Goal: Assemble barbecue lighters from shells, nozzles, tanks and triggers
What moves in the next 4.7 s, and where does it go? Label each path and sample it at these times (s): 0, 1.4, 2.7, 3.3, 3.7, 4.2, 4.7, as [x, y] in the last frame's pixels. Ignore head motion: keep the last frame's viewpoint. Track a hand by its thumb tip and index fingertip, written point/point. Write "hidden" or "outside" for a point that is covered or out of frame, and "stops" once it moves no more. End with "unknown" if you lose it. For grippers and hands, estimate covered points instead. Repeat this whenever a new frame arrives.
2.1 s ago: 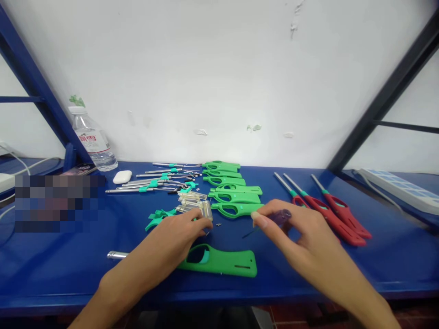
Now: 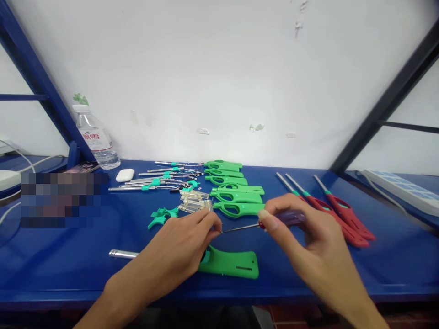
green barbecue lighter: [213, 261] [185, 261] [183, 262] [184, 260] [185, 258] [183, 261] [184, 262]
purple-handled screwdriver: [264, 223] [283, 233] [270, 228] [269, 228] stops
left hand: [212, 230]/[217, 237] [249, 257]/[255, 265] [247, 256]/[253, 260] [245, 257]/[253, 263] [245, 260]/[255, 265] [249, 276]/[257, 256] [251, 274]/[257, 264]
right hand: [258, 215]/[260, 223] [277, 228]/[274, 202] [263, 227]/[263, 211] [263, 227]/[261, 210] [262, 228]/[257, 213] [257, 232]/[255, 220] [269, 213]/[259, 204]

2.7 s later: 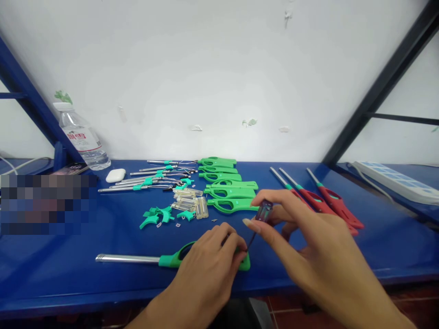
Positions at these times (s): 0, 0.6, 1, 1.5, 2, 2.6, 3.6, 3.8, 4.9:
purple-handled screwdriver: [259, 222] [259, 223] [258, 224] [256, 226] [256, 224] [261, 235] [259, 238] [261, 237] [260, 234]
left hand: [240, 251]/[246, 254] [238, 252]/[245, 257] [238, 255]/[247, 259] [242, 270]/[250, 251] [244, 269]/[250, 258] stops
right hand: [252, 222]/[251, 206] [253, 221]/[251, 205] [252, 223]/[246, 208] [247, 227]/[244, 215] [259, 207]/[249, 199] [254, 214]/[257, 237] [249, 221]/[274, 234] [253, 217]/[260, 224] [251, 211]/[265, 224]

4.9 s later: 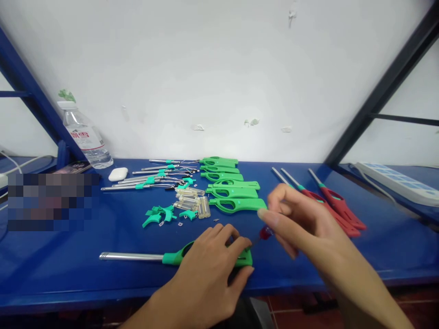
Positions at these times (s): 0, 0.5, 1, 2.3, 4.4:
green barbecue lighter: [178, 259] [177, 258] [178, 258] [177, 258] [280, 175]
purple-handled screwdriver: [265, 233] [261, 233] [260, 230] [265, 233] [234, 241]
left hand: [247, 265]/[254, 252] [247, 266]/[254, 253] [247, 265]/[254, 253] [245, 266]/[253, 251] [251, 259]/[255, 265]
right hand: [256, 211]/[269, 223] [250, 218]/[270, 228] [259, 211]/[264, 227] [268, 213]/[265, 232] [284, 188]/[274, 203]

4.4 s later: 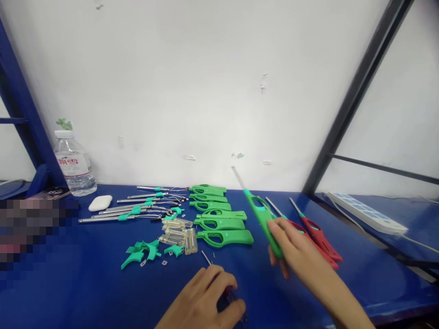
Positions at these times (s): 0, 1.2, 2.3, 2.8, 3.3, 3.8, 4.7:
green barbecue lighter: [261, 213] [277, 236] stops
purple-handled screwdriver: [222, 281] [199, 272] [212, 276] stops
green shell cover half: [227, 236] [227, 239] [224, 252] [238, 240] stops
green shell base half: hidden [227, 245] [224, 260] [223, 261] [220, 252] [245, 225] [197, 313]
metal nozzle with teal collar and wires: [123, 218] [123, 218] [123, 218] [123, 218] [123, 218] [128, 217] [137, 213]
left hand: [238, 303]/[243, 311] [229, 294]/[230, 302] [198, 260]/[202, 254] [191, 260]/[194, 251] [187, 247]/[191, 241] [133, 221]/[138, 217] [133, 214]/[143, 208]
right hand: [267, 221]/[260, 237] [237, 246]/[239, 238] [237, 253]/[234, 247] [248, 242]/[244, 236] [232, 262]/[225, 249] [255, 233]/[253, 233] outside/[209, 311]

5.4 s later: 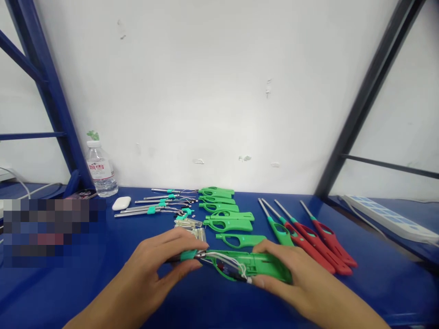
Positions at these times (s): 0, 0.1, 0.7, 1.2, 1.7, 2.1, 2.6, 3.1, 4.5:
metal nozzle with teal collar and wires: [190, 255] [190, 255] [189, 256] [191, 255] [189, 261] [188, 262] [191, 260] [198, 261] [196, 265]
left hand: [198, 259]/[212, 250] [200, 258]/[212, 250] [199, 256]/[208, 258] [197, 260]/[209, 238] [196, 268]/[206, 261] [195, 264]/[211, 265] [192, 260]/[213, 261] [191, 258]/[221, 260] [195, 267]/[223, 259]
right hand: [252, 278]/[249, 258] [252, 278]/[248, 262] [249, 274]/[246, 262] [252, 274]/[249, 257] [249, 272]/[248, 269] [252, 272]/[249, 261] [255, 271]/[250, 256] [257, 269]/[251, 254] [259, 265]/[252, 256]

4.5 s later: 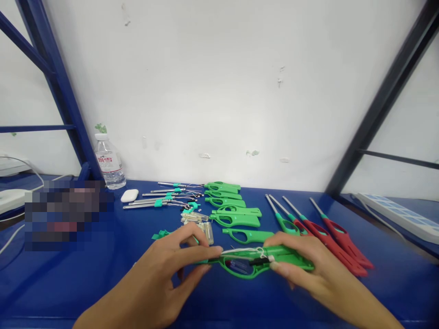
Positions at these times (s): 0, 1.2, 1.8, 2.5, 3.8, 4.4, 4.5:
metal nozzle with teal collar and wires: [206, 260] [200, 249] [207, 247] [204, 253] [206, 257] [200, 258] [197, 259]
left hand: [202, 261]/[232, 254] [199, 250]/[220, 252] [205, 254]/[222, 240] [203, 256]/[224, 257] [202, 252]/[225, 252] [201, 263]/[217, 253] [205, 267]/[217, 255]

